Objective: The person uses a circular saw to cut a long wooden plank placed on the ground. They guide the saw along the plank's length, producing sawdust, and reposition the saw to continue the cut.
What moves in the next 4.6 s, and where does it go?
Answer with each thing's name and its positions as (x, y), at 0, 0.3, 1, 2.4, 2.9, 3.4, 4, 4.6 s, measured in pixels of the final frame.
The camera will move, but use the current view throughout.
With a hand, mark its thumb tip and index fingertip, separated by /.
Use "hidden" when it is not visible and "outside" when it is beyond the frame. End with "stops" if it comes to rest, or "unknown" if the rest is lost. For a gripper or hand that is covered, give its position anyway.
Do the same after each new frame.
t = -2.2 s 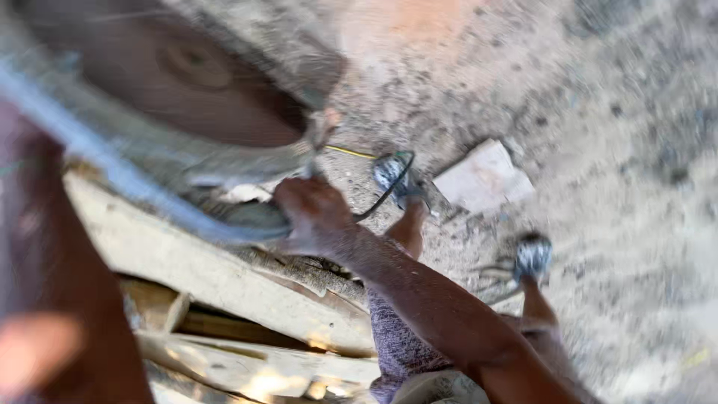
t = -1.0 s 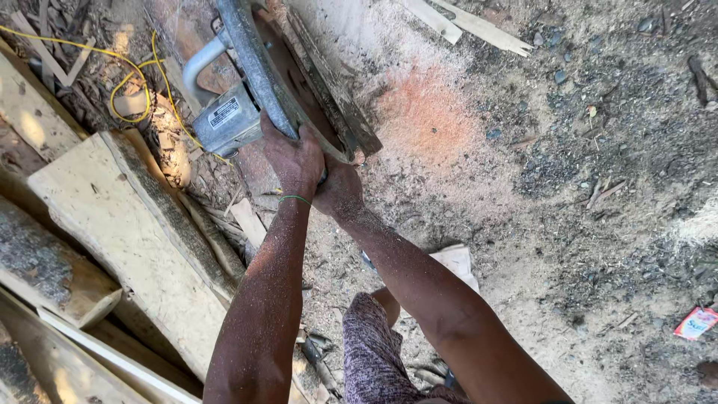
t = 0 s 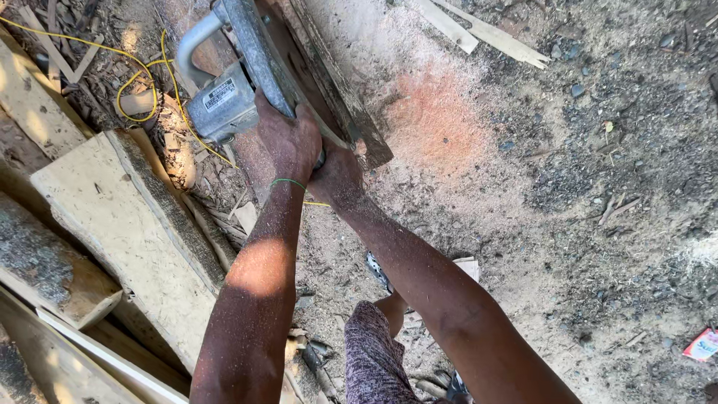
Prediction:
grey circular saw: (267, 73) (264, 63) (273, 53) (266, 56) (240, 26) (232, 2) outside outside
left hand: (298, 111)/(258, 86) (294, 98)/(256, 72) (291, 96)/(254, 72) (198, 9)/outside (212, 10)/outside outside outside outside
right hand: (285, 175)/(308, 138) (280, 162)/(306, 129) (288, 162)/(309, 138) (308, 168)/(316, 150) (302, 158)/(307, 133) (286, 127)/(290, 109) (291, 74)/(277, 78) (273, 108)/(287, 104)

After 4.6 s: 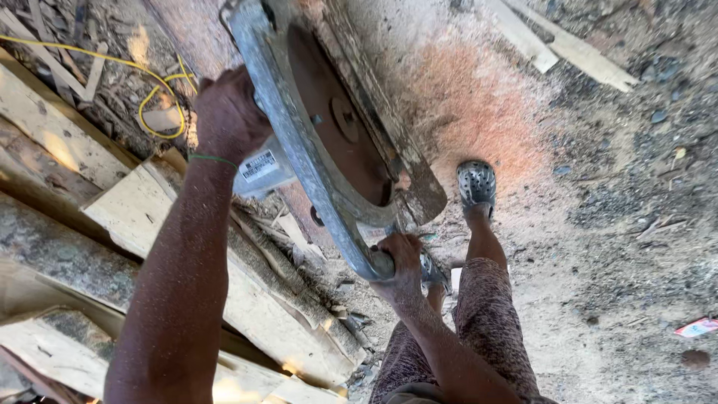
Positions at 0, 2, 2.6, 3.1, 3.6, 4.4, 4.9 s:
grey circular saw: (305, 129) (289, 118) (343, 175) (212, 130) (233, 90) (202, 37) (214, 39)
black power cord: hidden hidden (399, 237) (312, 214) stops
left hand: (284, 95)/(263, 86) (236, 75)/(219, 61) (377, 292)/(370, 279) (312, 217)/(250, 186) (308, 170)/(246, 129) (273, 111)/(197, 69) (272, 118)/(198, 72)
right hand: (363, 253)/(380, 254) (337, 217)/(347, 205) (357, 197)/(373, 183) (330, 215)/(342, 193) (319, 216)/(339, 198) (315, 189)/(321, 178) (308, 180)/(313, 167)

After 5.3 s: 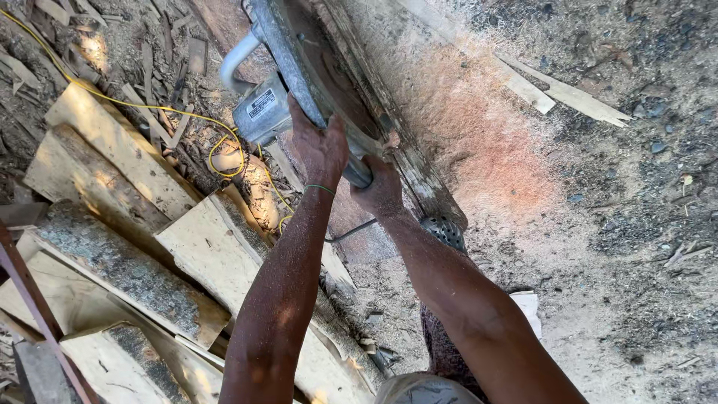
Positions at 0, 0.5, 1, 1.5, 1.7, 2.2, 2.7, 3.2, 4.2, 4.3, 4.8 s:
grey circular saw: (294, 81) (291, 77) (297, 69) (296, 59) (288, 58) (280, 56) (283, 69) (297, 95) (272, 46) (271, 49) (260, 31)
left hand: (332, 115)/(285, 86) (330, 115)/(283, 87) (330, 111)/(283, 83) (330, 103)/(282, 75) (324, 101)/(278, 76) (322, 96)/(274, 74) (321, 102)/(276, 72) (341, 135)/(296, 108) (314, 86)/(265, 54) (312, 83)/(263, 51) (302, 64)/(251, 35)
right hand: (355, 177)/(360, 166) (345, 171)/(355, 164) (344, 167)/(353, 154) (344, 163)/(353, 151) (341, 158)/(350, 148) (338, 157)/(347, 145) (342, 168)/(348, 157) (356, 191)/(363, 181) (334, 149)/(343, 137) (333, 148)/(342, 138) (324, 135)/(333, 117)

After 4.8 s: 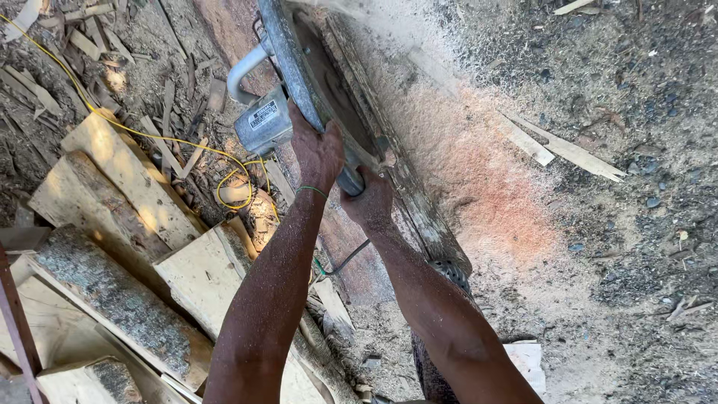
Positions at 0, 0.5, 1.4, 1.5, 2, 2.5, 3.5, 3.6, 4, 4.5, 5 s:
grey circular saw: (295, 90) (293, 85) (311, 104) (309, 102) (300, 84) (293, 77) (293, 76) (291, 69) (287, 58) (279, 60) (281, 66)
left hand: (331, 121)/(286, 93) (327, 115)/(284, 87) (323, 116)/(277, 86) (321, 113)/(279, 83) (316, 99)/(278, 66) (311, 88)/(275, 55) (308, 89)/(264, 60) (308, 84)/(263, 52) (306, 68)/(268, 34) (302, 72)/(264, 39) (304, 70)/(273, 42)
right hand: (344, 183)/(354, 167) (340, 178)/(351, 163) (347, 182)/(351, 172) (346, 180)/(350, 169) (341, 164)/(346, 154) (336, 157)/(341, 148) (336, 155)/(341, 145) (335, 155)/(340, 143) (332, 142)/(337, 127) (326, 143)/(334, 132) (326, 139)/(333, 128)

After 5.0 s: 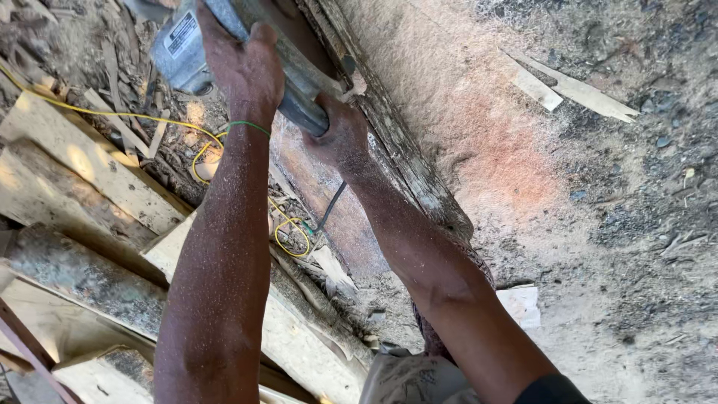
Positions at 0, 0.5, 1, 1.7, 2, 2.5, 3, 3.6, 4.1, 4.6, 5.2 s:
grey circular saw: (236, 34) (223, 26) (218, 10) (217, 6) outside outside outside outside outside outside outside
left hand: (266, 38)/(219, 0) (252, 23)/outside (242, 13)/outside (243, 4)/outside outside outside outside outside outside outside outside
right hand: (306, 120)/(313, 106) (298, 112)/(305, 101) (295, 105)/(299, 93) (289, 100)/(298, 86) (287, 88)/(294, 71) (282, 84)/(294, 51) (282, 83)/(287, 70) (279, 82)/(286, 66) (280, 88)/(287, 72) (277, 75)/(287, 68) (269, 60)/(279, 61)

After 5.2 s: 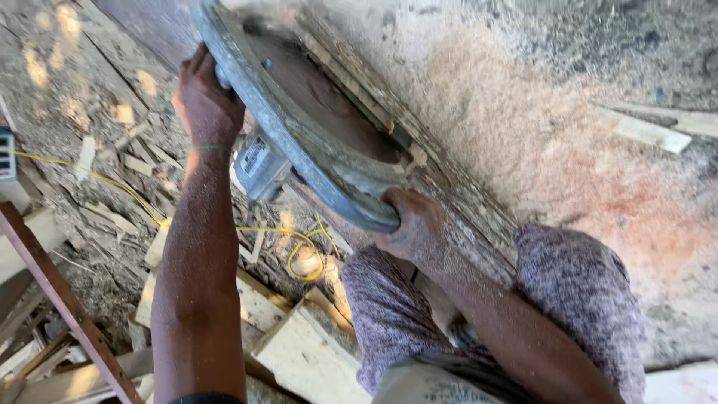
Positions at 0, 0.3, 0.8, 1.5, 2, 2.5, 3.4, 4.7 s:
grey circular saw: (294, 123) (280, 115) (264, 94) (239, 71) (229, 76) (228, 101) (192, 104) (157, 18)
left hand: (236, 71)/(217, 50) (229, 62)/(209, 36) (215, 38)/(194, 17) (193, 22)/(175, 1) (194, 91)/(129, 68) (366, 239)/(345, 224) (244, 95)/(182, 98) (206, 40)/(143, 18)
right hand: (373, 205)/(381, 202) (364, 192)/(373, 187) (346, 178)/(352, 175) (323, 167)/(328, 156) (313, 166)/(317, 141) (312, 161)/(324, 138) (305, 164)/(322, 141) (250, 125)/(277, 91)

